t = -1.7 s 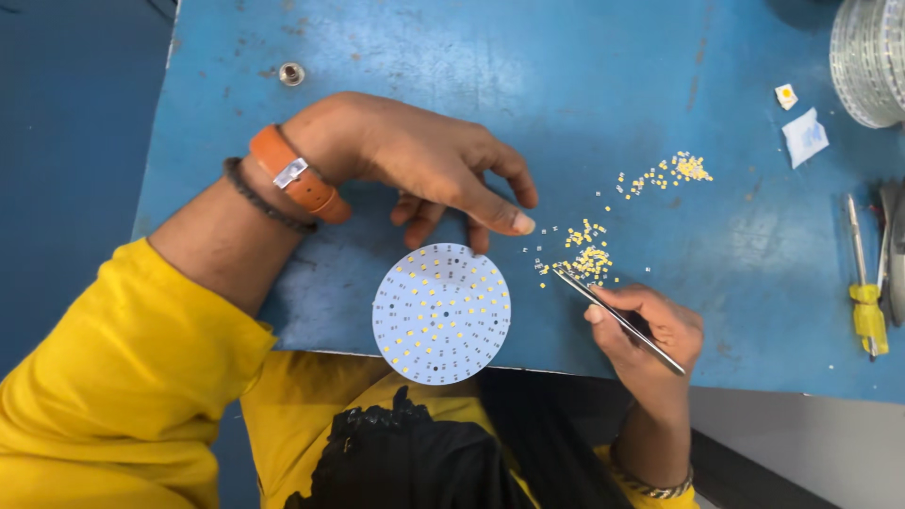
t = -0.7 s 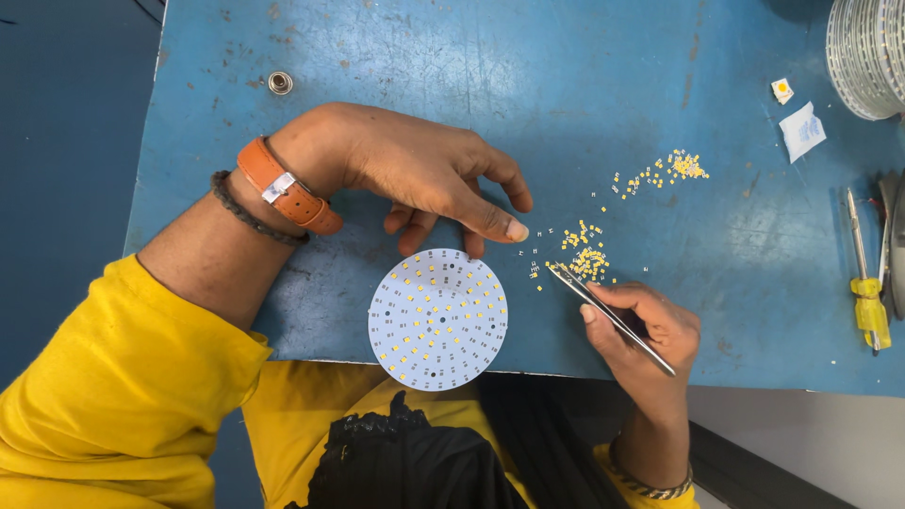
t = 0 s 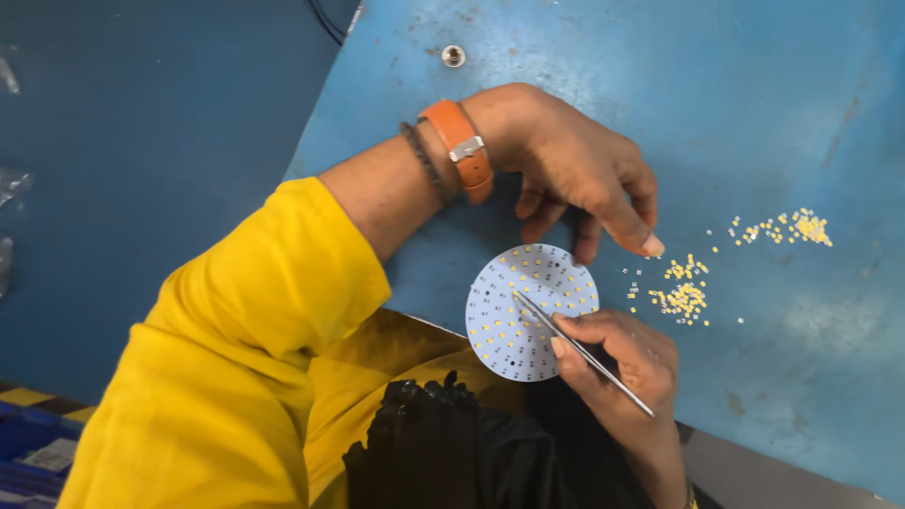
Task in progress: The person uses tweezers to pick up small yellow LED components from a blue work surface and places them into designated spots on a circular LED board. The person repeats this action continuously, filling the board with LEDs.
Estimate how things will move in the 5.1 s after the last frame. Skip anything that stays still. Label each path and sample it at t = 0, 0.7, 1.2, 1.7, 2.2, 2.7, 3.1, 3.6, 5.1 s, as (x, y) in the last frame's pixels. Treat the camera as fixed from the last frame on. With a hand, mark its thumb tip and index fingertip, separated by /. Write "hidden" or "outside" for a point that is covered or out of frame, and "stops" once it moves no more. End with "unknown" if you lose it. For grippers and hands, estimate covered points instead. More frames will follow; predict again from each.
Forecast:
metal tweezers: (585, 353) (599, 339) (679, 374) (673, 380) (676, 377) (566, 333) (562, 329) (676, 382) (640, 382)
small yellow LED chip: hidden hidden hidden hidden (618, 307) (499, 270) (494, 267) hidden hidden
small yellow LED chip: hidden hidden hidden hidden hidden hidden hidden (616, 317) (572, 316)
left hand: (648, 256)/(628, 239) (651, 257)/(629, 237) (625, 267)/(617, 233) (617, 265)/(613, 229) (624, 267)/(617, 231) (653, 256)/(632, 237) (654, 256)/(632, 238) (637, 267)/(621, 231) (639, 262)/(626, 234)
right hand: (556, 342)/(569, 322) (574, 328)/(587, 307) (658, 354)/(674, 338) (644, 361)/(660, 346) (651, 359)/(667, 344) (538, 324)/(555, 308) (535, 321)/(552, 300) (655, 357)/(669, 344) (614, 359)/(626, 346)

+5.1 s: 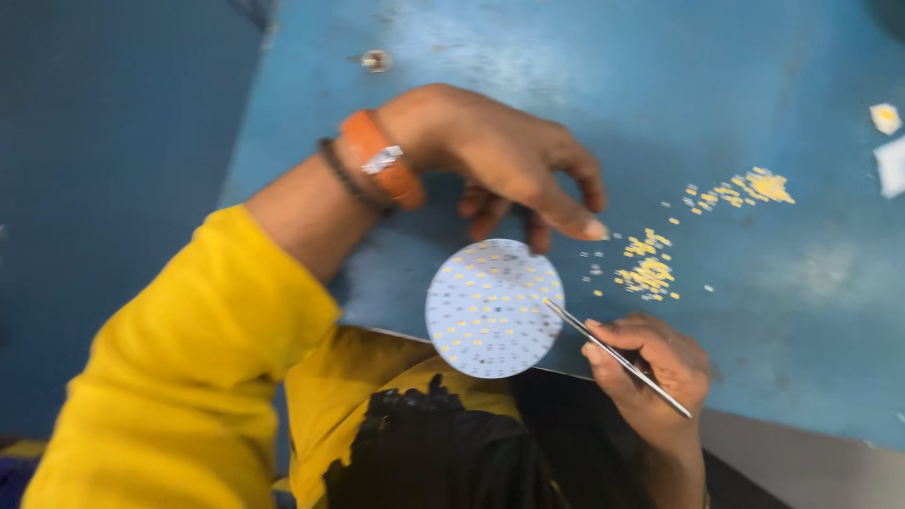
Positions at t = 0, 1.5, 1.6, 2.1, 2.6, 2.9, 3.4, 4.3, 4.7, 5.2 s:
metal tweezers: (618, 358) (566, 317) (566, 316) (649, 390) (654, 358) (594, 340) (548, 322) (645, 364) (645, 356) (622, 359)
small yellow LED chip: (546, 300) (482, 286) (482, 286) hidden hidden hidden hidden hidden hidden hidden
small yellow LED chip: hidden hidden hidden (596, 294) (597, 297) (504, 291) (445, 282) hidden hidden hidden
small yellow LED chip: hidden hidden hidden hidden hidden hidden hidden (585, 294) (583, 294) (540, 311)
left hand: (593, 241)/(586, 212) (616, 230)/(599, 209) (616, 230)/(598, 210) (595, 243)/(583, 210) (584, 247)/(577, 212) (602, 235)/(592, 212) (619, 226)/(602, 208) (591, 245)/(575, 209) (589, 247)/(579, 209) (602, 252)/(594, 224)
right hand: (590, 338)/(601, 323) (530, 319)/(536, 294) (533, 319)/(539, 294) (623, 373)/(632, 350) (626, 342)/(638, 327) (564, 328)/(577, 313) (511, 315)/(524, 296) (621, 340)/(635, 327) (616, 336)/(633, 320) (592, 344)/(602, 327)

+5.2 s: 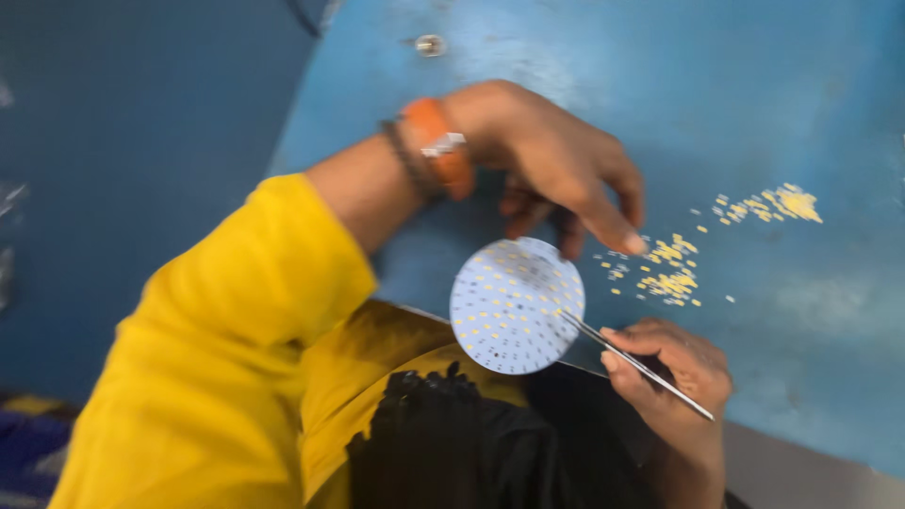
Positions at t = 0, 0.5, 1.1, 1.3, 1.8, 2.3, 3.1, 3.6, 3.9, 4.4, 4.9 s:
metal tweezers: (636, 365) (551, 327) (678, 343) (655, 346) (646, 341) (614, 387) (582, 411) (674, 359) (672, 360) (621, 355) (668, 357)
small yellow LED chip: (559, 311) (481, 269) hidden hidden hidden hidden hidden hidden hidden hidden hidden
small yellow LED chip: hidden hidden hidden (604, 271) (604, 271) (536, 337) (527, 347) hidden hidden hidden hidden
small yellow LED chip: hidden hidden hidden hidden hidden (615, 296) (615, 296) (615, 296) (598, 309) (521, 330) hidden
left hand: (632, 256)/(621, 230) (709, 232)/(638, 244) (690, 230)/(620, 246) (686, 204)/(622, 240) (678, 193)/(618, 227) (695, 199)/(627, 222) (689, 216)/(627, 225) (671, 223)/(618, 232) (678, 223)/(625, 230) (690, 224)/(635, 221) (682, 204)/(627, 219)
right hand: (607, 348)/(619, 332) (519, 320)/(536, 300) (651, 322)/(660, 310) (634, 325)/(648, 312) (623, 321)/(639, 303) (585, 375)/(597, 358) (560, 385)/(579, 375) (646, 347)/(659, 328) (638, 344)/(646, 326) (592, 359)/(589, 334) (637, 347)/(643, 327)

